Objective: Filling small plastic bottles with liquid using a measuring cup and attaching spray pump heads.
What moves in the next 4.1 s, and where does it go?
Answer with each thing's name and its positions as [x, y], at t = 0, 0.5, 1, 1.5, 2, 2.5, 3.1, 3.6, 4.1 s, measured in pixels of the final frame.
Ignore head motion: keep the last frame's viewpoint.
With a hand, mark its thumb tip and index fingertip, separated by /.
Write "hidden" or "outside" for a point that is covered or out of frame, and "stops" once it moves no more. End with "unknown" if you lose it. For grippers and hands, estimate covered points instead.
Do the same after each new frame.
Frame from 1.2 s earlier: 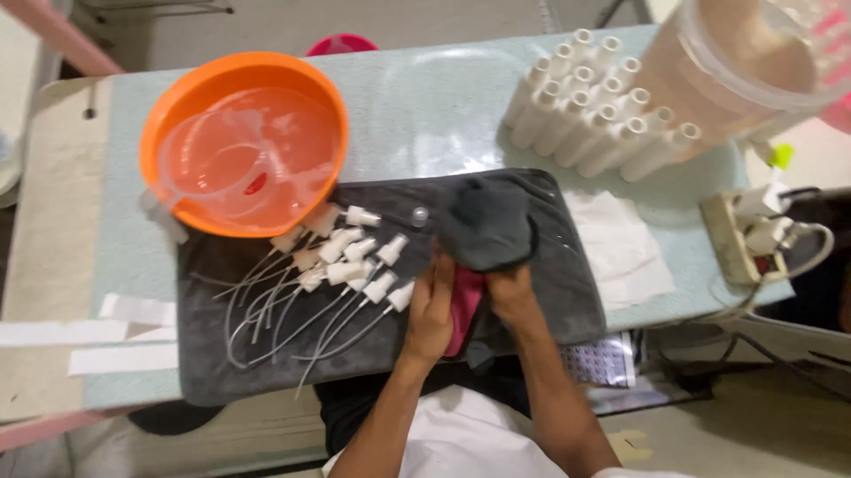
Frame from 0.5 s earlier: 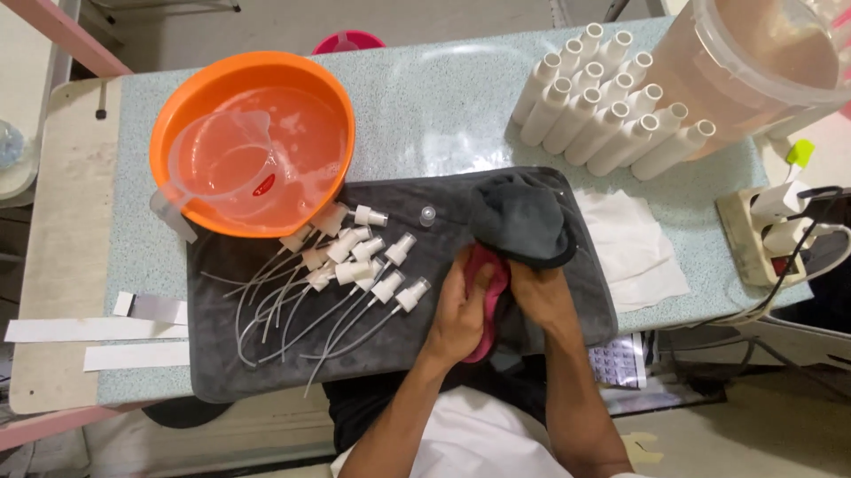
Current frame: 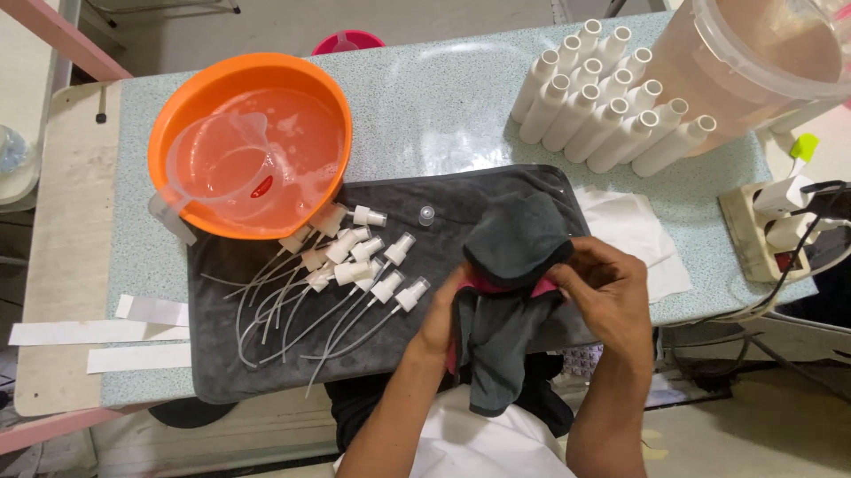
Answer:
grey and pink cloth: [509, 285] [532, 269] [550, 276] [549, 287] [509, 281] [498, 232] [509, 252] [503, 244] [515, 258]
white spray bottle with pump head: hidden hidden hidden [511, 264] [537, 239] [553, 218] [566, 245] [543, 240] [571, 264]
left hand: [466, 265]/[504, 257] [484, 249]/[527, 260] [506, 290]/[496, 308] [471, 248]/[505, 261] [501, 260]/[511, 305] [543, 260]/[553, 275] [562, 308]/[574, 288] [543, 295]/[553, 287] [569, 351]/[568, 330]
right hand: [548, 267]/[552, 250] [606, 156]/[597, 149] [678, 221]/[667, 200] [659, 244]/[663, 213] [542, 230]/[533, 183] [565, 209]/[533, 170] [606, 185]/[525, 172] [550, 252]/[529, 228] [603, 232]/[567, 215]

